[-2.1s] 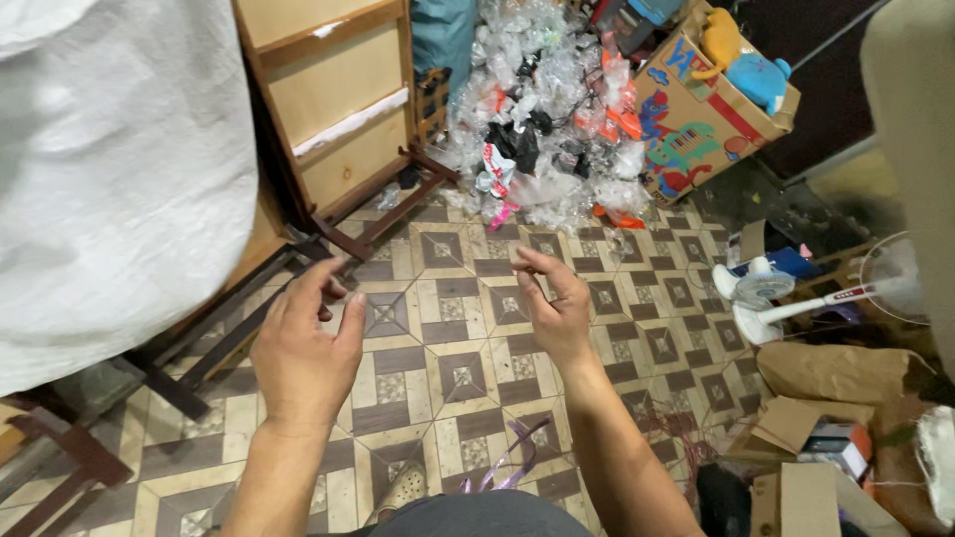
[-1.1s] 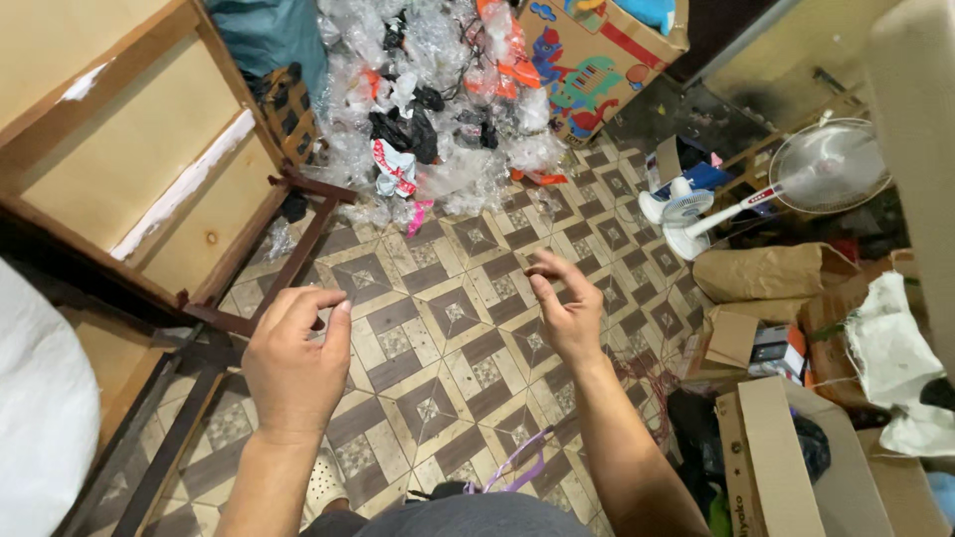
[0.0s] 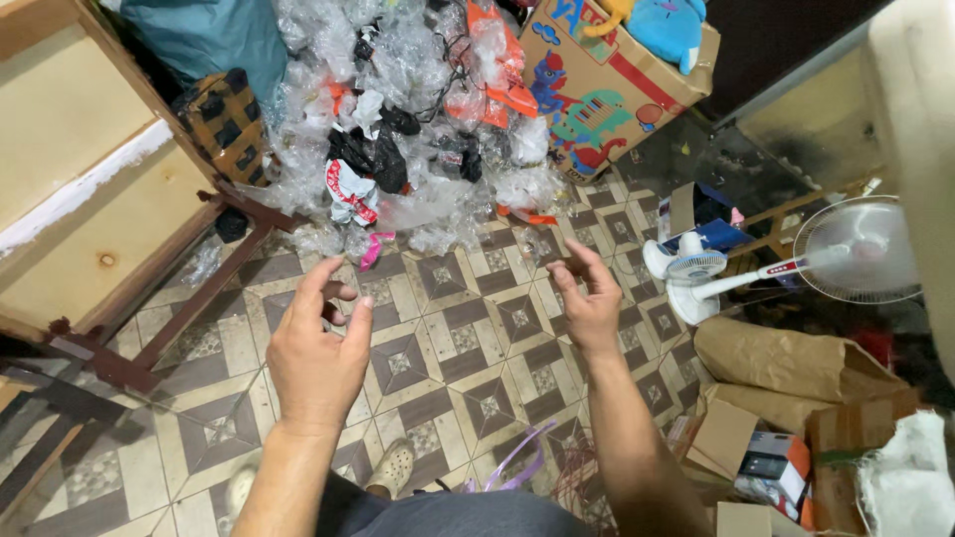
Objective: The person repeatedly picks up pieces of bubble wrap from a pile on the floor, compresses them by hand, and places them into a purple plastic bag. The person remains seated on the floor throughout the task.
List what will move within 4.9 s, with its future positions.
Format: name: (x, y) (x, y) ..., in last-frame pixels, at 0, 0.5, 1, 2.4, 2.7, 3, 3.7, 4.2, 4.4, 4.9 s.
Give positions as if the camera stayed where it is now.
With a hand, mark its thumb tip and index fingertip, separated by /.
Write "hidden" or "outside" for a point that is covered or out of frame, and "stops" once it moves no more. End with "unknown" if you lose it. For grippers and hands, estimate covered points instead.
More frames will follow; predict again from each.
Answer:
clear bubble wrap sheet: (424, 206) (424, 206) (424, 206) (424, 206) (424, 206) (432, 189) (427, 175) (422, 175) (397, 201) (404, 207)
left hand: (363, 302)/(343, 265) (415, 213)/(405, 196) (430, 98)/(424, 83) (445, 170)/(439, 166) (434, 195)/(431, 193) (432, 209)/(427, 205) (431, 187)/(424, 179) (441, 197)/(429, 178) (399, 197)/(389, 192) (412, 214)/(402, 201)
right hand: (555, 269)/(560, 245) (566, 208)/(569, 189) (562, 125)/(563, 110) (490, 168)/(487, 157) (461, 194)/(459, 165) (456, 202)/(453, 178) (446, 198)/(448, 160) (442, 184)/(426, 175) (429, 210)/(417, 190) (411, 209)/(400, 194)

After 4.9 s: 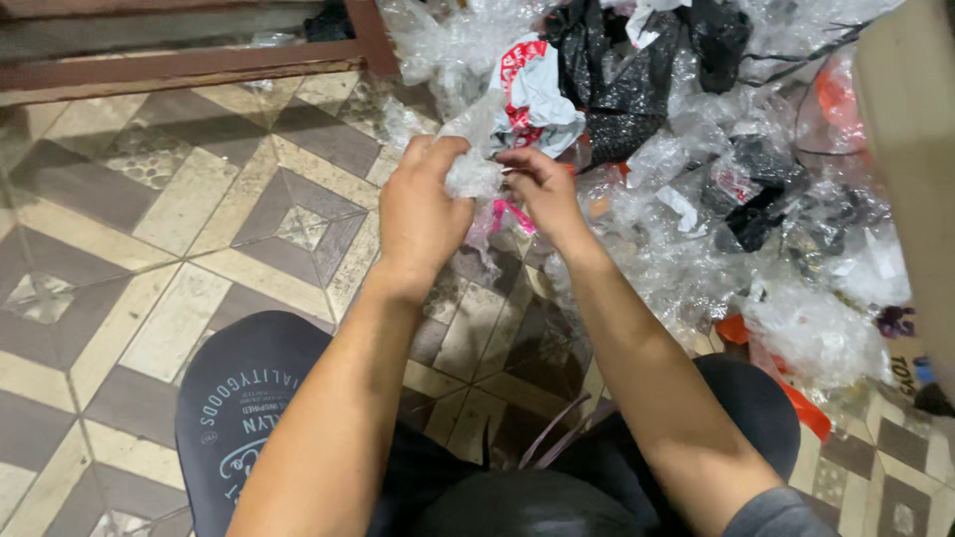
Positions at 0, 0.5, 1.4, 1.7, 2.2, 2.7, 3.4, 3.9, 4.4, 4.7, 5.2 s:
clear bubble wrap sheet: (472, 167) (411, 143) (626, 196) (902, 141) hidden hidden hidden hidden hidden hidden hidden
bubble wrap with pink label: (504, 218) (470, 235) (643, 205) outside hidden hidden hidden hidden hidden hidden hidden
left hand: (463, 191)/(466, 143) (421, 170)/(417, 120) (600, 265)/(585, 163) (675, 252)/(685, 179) outside unknown
right hand: (498, 194)/(505, 152) (492, 256)/(484, 219) (603, 215)/(615, 179) (738, 275)/(769, 152) outside unknown

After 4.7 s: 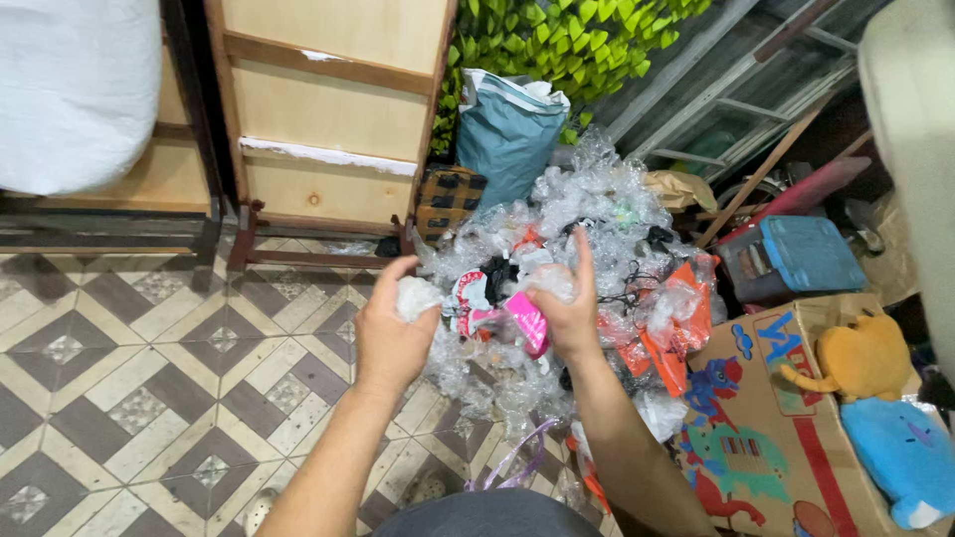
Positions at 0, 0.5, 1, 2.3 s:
clear bubble wrap sheet: (418, 298) (148, 218) (39, 181) outside
bubble wrap with pink label: (537, 304) (450, 256) (414, 209) (49, 114)
left hand: (436, 305)/(414, 259) (183, 223)/(87, 141) (82, 189)/outside outside
right hand: (533, 295)/(567, 238) (452, 244)/(514, 197) (418, 194)/(469, 140) (41, 96)/(89, 3)

